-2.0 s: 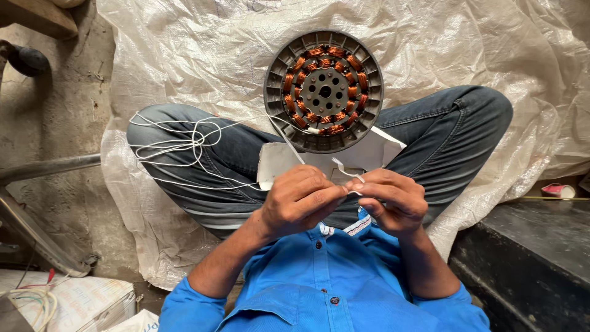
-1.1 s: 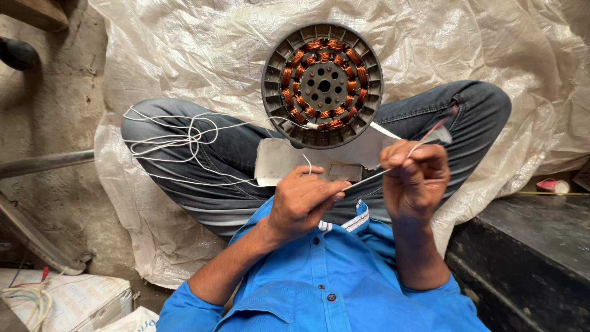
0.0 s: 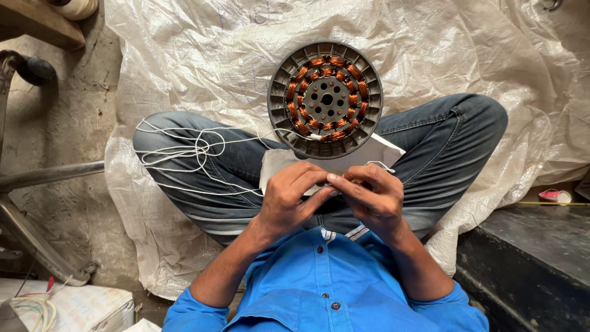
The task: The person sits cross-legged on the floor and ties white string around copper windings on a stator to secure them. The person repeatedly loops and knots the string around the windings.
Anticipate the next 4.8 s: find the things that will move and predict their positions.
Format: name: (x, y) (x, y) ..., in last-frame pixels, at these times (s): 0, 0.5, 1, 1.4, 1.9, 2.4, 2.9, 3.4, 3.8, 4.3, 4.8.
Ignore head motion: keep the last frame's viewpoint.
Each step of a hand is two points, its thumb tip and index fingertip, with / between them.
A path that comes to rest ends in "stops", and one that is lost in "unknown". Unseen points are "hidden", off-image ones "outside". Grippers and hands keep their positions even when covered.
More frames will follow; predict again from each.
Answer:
white string: (200, 148) (199, 147) (197, 145) (200, 144) (198, 147) (199, 146) (199, 147) (201, 150) (203, 146) (203, 151) (326, 147)
left hand: (334, 189)/(329, 176) (326, 184)/(319, 177) (313, 180)/(318, 179) (305, 151)/(297, 143) (310, 146)/(305, 138) (316, 148)/(310, 140) (319, 156)/(314, 152) (342, 202)/(340, 193) (350, 233)/(353, 225) (333, 190)/(343, 188) (329, 170)/(338, 169)
right hand: (341, 186)/(332, 176) (346, 178)/(352, 170) (349, 190)/(356, 183) (357, 134)/(367, 133) (343, 128)/(350, 125) (338, 124)/(343, 121) (339, 141)/(346, 134) (302, 282)/(287, 250) (378, 163)/(370, 160) (459, 141)/(452, 145) (367, 146)/(378, 136)

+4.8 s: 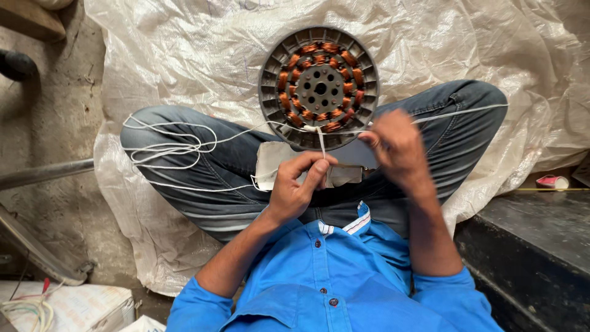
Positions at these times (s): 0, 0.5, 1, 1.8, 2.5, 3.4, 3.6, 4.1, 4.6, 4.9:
white string: (321, 140) (318, 142) (319, 143) (317, 144) (315, 139) (306, 137) (313, 137) (312, 137) (316, 140) (315, 142)
left hand: (324, 165)/(334, 164) (320, 167)/(328, 164) (324, 170)/(329, 163) (324, 167)/(327, 160) (316, 159)/(316, 151) (301, 155)/(300, 148) (306, 157)/(306, 149) (308, 158)/(306, 150) (320, 165)/(318, 157) (316, 166)/(316, 158)
right hand: (363, 139)/(374, 129) (563, 92)/(566, 94) (355, 153)/(363, 147) (342, 138)/(349, 129) (541, 95)/(549, 96) (493, 109)/(507, 101) (375, 141)/(394, 113) (435, 117)/(437, 126) (383, 134)/(400, 115) (357, 140)/(365, 134)

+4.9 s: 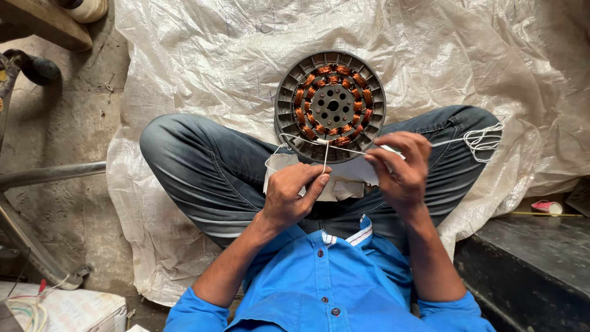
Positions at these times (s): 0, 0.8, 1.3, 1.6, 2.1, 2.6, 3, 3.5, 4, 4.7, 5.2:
white string: (326, 154) (327, 155) (322, 152) (331, 156) (338, 153) (339, 152) (335, 151) (332, 138) (331, 133) (333, 130) (331, 120)
left hand: (327, 177)/(327, 169) (330, 178)/(331, 169) (318, 175)/(318, 166) (326, 174)/(327, 167) (331, 167)/(342, 161) (325, 132)/(324, 123) (326, 152)/(329, 141) (326, 150)/(328, 139) (321, 129)/(318, 122) (328, 64)/(342, 47) (331, 154)/(336, 140)
right hand: (365, 155)/(373, 149) (357, 161)/(367, 145) (450, 138)/(455, 145) (442, 141)/(448, 140) (335, 170)/(336, 160) (346, 163)/(352, 159) (342, 165)/(350, 161) (340, 122)/(347, 124) (336, 122)/(346, 121) (339, 133)/(347, 102) (338, 128)/(344, 115)

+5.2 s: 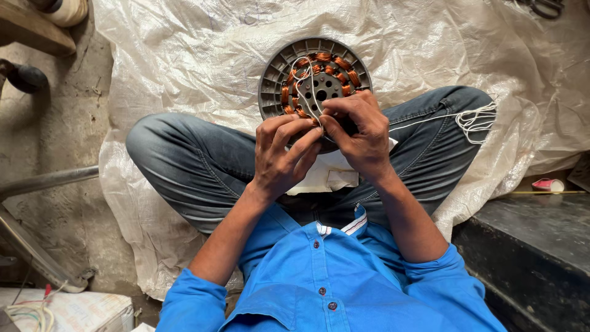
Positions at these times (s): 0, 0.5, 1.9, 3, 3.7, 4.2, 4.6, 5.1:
white string: (315, 111) (314, 115) (305, 201) (302, 211) (332, 241) (328, 248) (332, 242) (398, 142)
left hand: (318, 145)/(322, 130) (321, 146)/(322, 131) (300, 131)/(302, 122) (302, 131)/(303, 122) (319, 168)/(325, 152) (289, 182)/(305, 167) (285, 172)/(288, 159) (245, 221)/(251, 194)
right hand: (323, 118)/(328, 104) (320, 119)/(326, 112) (314, 243)/(312, 230) (304, 198)/(307, 196) (318, 199)/(325, 190) (499, 102)/(504, 101) (483, 105)/(482, 112) (344, 155)/(350, 152)

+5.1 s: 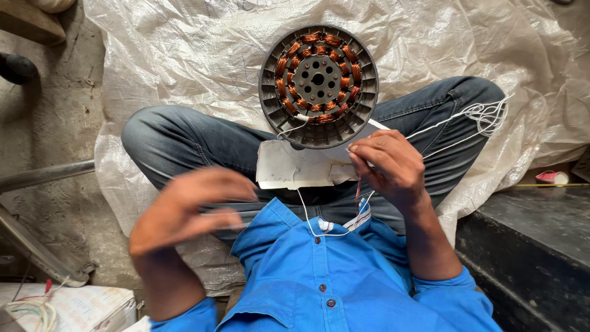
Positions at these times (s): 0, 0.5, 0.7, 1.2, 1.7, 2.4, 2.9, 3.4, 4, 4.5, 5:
white string: (406, 138) (420, 134) (435, 124) (425, 124) (430, 126) (476, 128) (468, 123) (458, 107) (461, 106) (469, 127) (474, 124)
left hand: (247, 221)/(253, 192) (328, 175)/(335, 162) (304, 163)/(307, 153) (310, 164)/(310, 156) (308, 159)/(311, 150) (474, 200)/(511, 200) (415, 242)/(443, 243) (301, 129)/(294, 99) (301, 127)/(293, 100) (304, 139)/(303, 127) (310, 137)/(308, 131)
right hand: (349, 151)/(355, 148) (356, 149)/(359, 143) (369, 134)/(376, 129) (322, 166)/(324, 154) (326, 161)/(330, 152) outside (337, 37)/(337, 46) (334, 113)/(340, 112) (326, 109)/(330, 102) (319, 120)/(322, 111) (319, 118)/(320, 108)

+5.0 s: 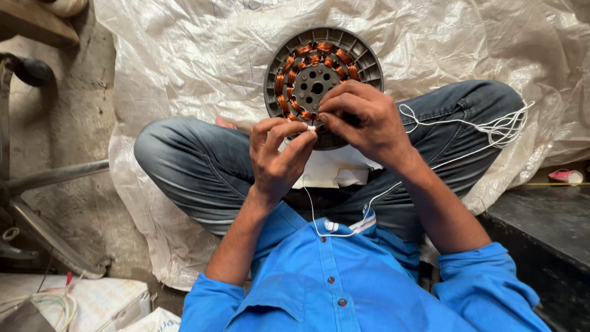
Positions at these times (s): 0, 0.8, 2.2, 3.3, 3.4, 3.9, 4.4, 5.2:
white string: (479, 129) (425, 170) (381, 175) (386, 168) (386, 168) (350, 132) (370, 174) (371, 122)
left hand: (315, 140)/(312, 135) (331, 182)/(328, 178) (319, 177)/(342, 176) (330, 179)/(339, 175) (331, 176)/(340, 174) (317, 168)/(330, 170) (324, 173)/(337, 174) (320, 174)/(333, 177)
right hand: (323, 122)/(325, 113) (305, 260)/(298, 243) (450, 89)/(482, 63) (539, 59)/(544, 56) (500, 72)/(509, 70) (372, 128)/(380, 128) (529, 93)/(542, 78) unknown

